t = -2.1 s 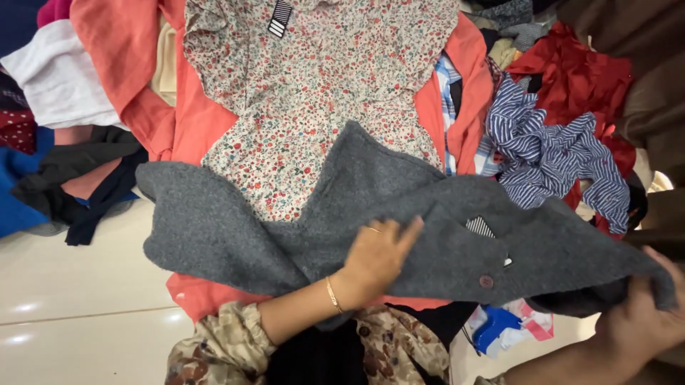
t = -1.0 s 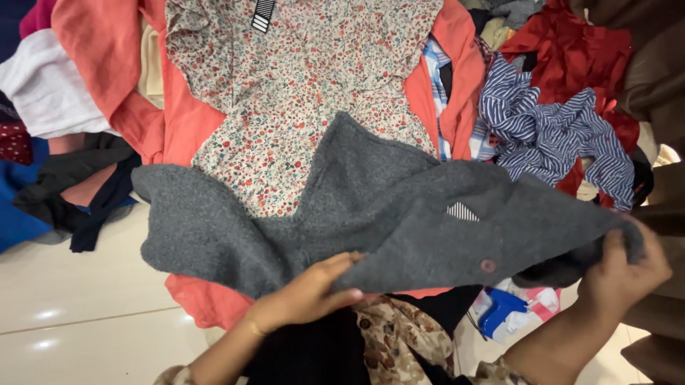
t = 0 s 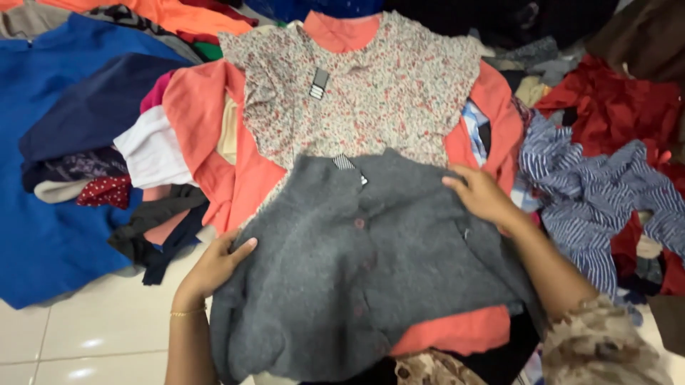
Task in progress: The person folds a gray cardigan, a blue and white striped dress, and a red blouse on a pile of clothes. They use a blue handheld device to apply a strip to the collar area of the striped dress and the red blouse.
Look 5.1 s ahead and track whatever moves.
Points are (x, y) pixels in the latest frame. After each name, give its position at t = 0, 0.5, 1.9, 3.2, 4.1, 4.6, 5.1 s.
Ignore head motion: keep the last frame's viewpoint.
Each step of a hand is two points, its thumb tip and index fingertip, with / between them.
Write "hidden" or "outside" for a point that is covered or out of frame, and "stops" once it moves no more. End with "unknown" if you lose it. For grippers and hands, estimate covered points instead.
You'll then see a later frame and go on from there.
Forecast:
gray buttoned cardigan: (362, 262) (366, 259) (362, 126) (357, 129) (363, 142) (357, 147) (357, 137)
left hand: (259, 240)/(259, 237) (254, 244)/(251, 237) (287, 72)/(269, 50) (270, 205)/(255, 185) (365, 214)/(355, 180) (401, 231)/(400, 194) (395, 220)/(402, 193)
right hand: (448, 177)/(445, 171) (450, 190)/(452, 187) (421, 72)/(421, 49) (455, 191)/(480, 179) (409, 186)/(416, 161) (364, 83)/(365, 69) (343, 45)/(345, 42)

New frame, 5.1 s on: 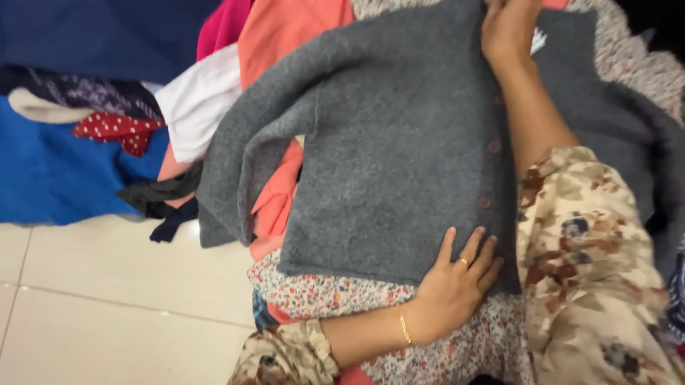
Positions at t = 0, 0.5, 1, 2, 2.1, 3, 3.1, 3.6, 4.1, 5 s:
gray buttoned cardigan: (449, 139) (467, 159) (467, 159) (462, 147) (452, 147) stops
blue and white striped dress: (678, 299) (678, 299) (678, 299) (678, 299) (678, 299) outside outside (672, 303) (666, 307) (665, 306)
left hand: (485, 293)/(504, 263) (481, 304)/(504, 253) (453, 314)/(454, 253) (534, 336)/(561, 298) (534, 334)/(560, 295) (591, 360)/(626, 314) (618, 363)/(669, 312) (593, 284)/(604, 267) (562, 211)/(561, 193) (604, 312)/(649, 322)
right hand: (489, 2)/outside (505, 166)/(518, 140) (501, 266)/(514, 232) (620, 347)/(601, 335) (638, 348)/(616, 341) outside (669, 331)/(646, 335) (631, 343)/(682, 346) (674, 360)/outside outside

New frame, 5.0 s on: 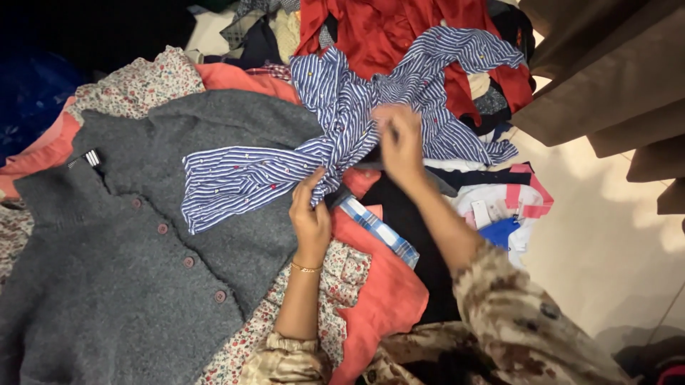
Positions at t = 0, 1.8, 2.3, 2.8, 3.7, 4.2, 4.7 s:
blue and white striped dress: (369, 118) (437, 294) (349, 212) (211, 200) (260, 193) (254, 186) (278, 251)
left hand: (315, 195)/(325, 172) (241, 331)/(266, 236) (202, 318)/(191, 312) (21, 255)/outside (265, 276)/(253, 267) (286, 263)/(224, 270) (191, 352)/(178, 333)

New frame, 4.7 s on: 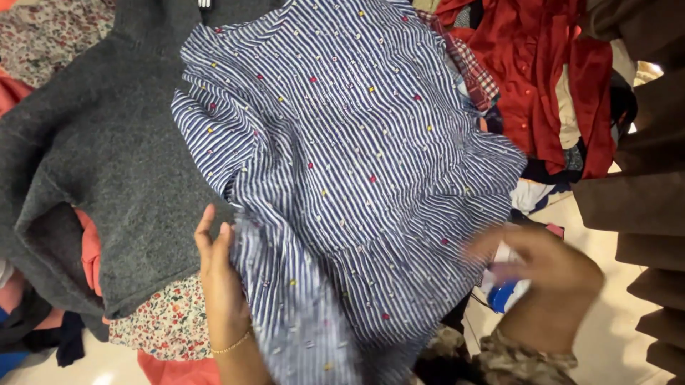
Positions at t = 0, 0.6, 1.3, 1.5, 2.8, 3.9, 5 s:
blue and white striped dress: (348, 182) (355, 181) (348, 209) (346, 209) (347, 222) (343, 214) (335, 214)
left hand: (234, 229)/(219, 207) (244, 219)/(251, 212) (220, 264)/(197, 244) (219, 260)/(203, 254) (310, 182)/(289, 151) (273, 145)/(254, 99) (253, 122)/(268, 126)
right hand: (496, 265)/(471, 246) (468, 124)/(473, 125) (445, 173)/(459, 144) (446, 155)/(454, 138) (371, 151)/(384, 123) (370, 120)/(378, 96) (274, 130)/(263, 112)

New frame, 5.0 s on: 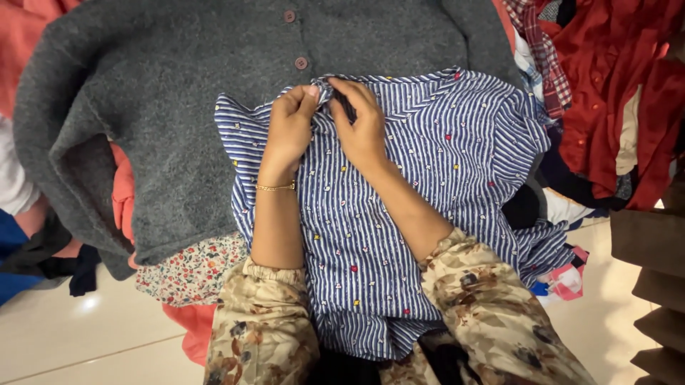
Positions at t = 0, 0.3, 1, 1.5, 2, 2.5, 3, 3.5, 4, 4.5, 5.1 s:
blue and white striped dress: (385, 203) (384, 204) (381, 203) (383, 203) (384, 202) (400, 202) (407, 199) (402, 199) (399, 200) (397, 198) (406, 199)
left hand: (315, 88)/(329, 94) (324, 95)/(332, 96) (333, 108)/(339, 99) (331, 107)/(337, 100) (327, 99)/(330, 97) (322, 99)/(315, 105) (313, 91)/(311, 97) (312, 91)/(310, 99) (310, 91)/(307, 97) (310, 90)/(307, 96) (317, 87)/(312, 96)
right hand: (334, 101)/(329, 78) (340, 98)/(335, 86) (340, 93)/(339, 89) (341, 92)/(340, 91) (413, 94)/(418, 87) (613, 268)/(608, 266) (538, 271)/(535, 273) (540, 267)/(549, 271) (557, 276)/(561, 278) (496, 274)/(506, 261) (495, 290)/(490, 285)

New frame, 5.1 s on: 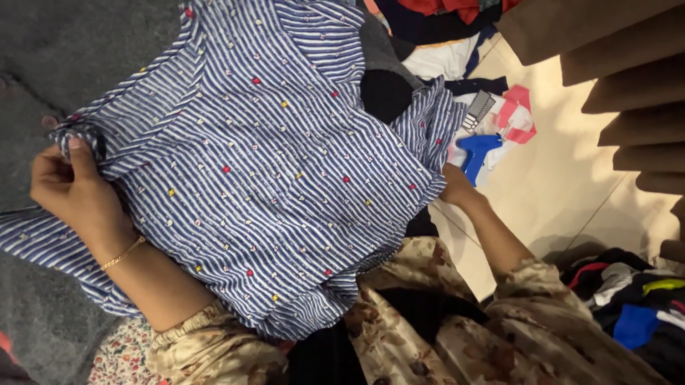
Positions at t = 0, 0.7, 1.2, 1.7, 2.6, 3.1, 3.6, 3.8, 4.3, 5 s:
blue and white striped dress: (268, 169) (242, 189) (238, 192) (231, 199) (222, 204) (219, 205) (232, 198) (230, 199) stops
black and white striped tag: hidden (234, 124) (129, 127) (129, 132) (128, 133) (122, 142) (137, 142) (143, 147) (136, 147) (126, 160)
left hand: (73, 139)/(78, 150) (78, 137)/(82, 141) (92, 138)/(97, 137) (85, 148)/(47, 128) (105, 153)/(94, 146) (107, 150)/(97, 148) (102, 147)/(104, 144) (102, 147)/(103, 145) (98, 148)/(101, 145) (98, 154)/(99, 150)
right hand: (434, 177)/(431, 174) (223, 114)/(215, 98) (96, 135)/(93, 128) (102, 138)/(98, 136) (96, 140)/(110, 141) (87, 147)/(111, 152) (126, 152)/(92, 128) (126, 159)/(101, 144) (98, 128)/(109, 133) (94, 146)/(90, 130)

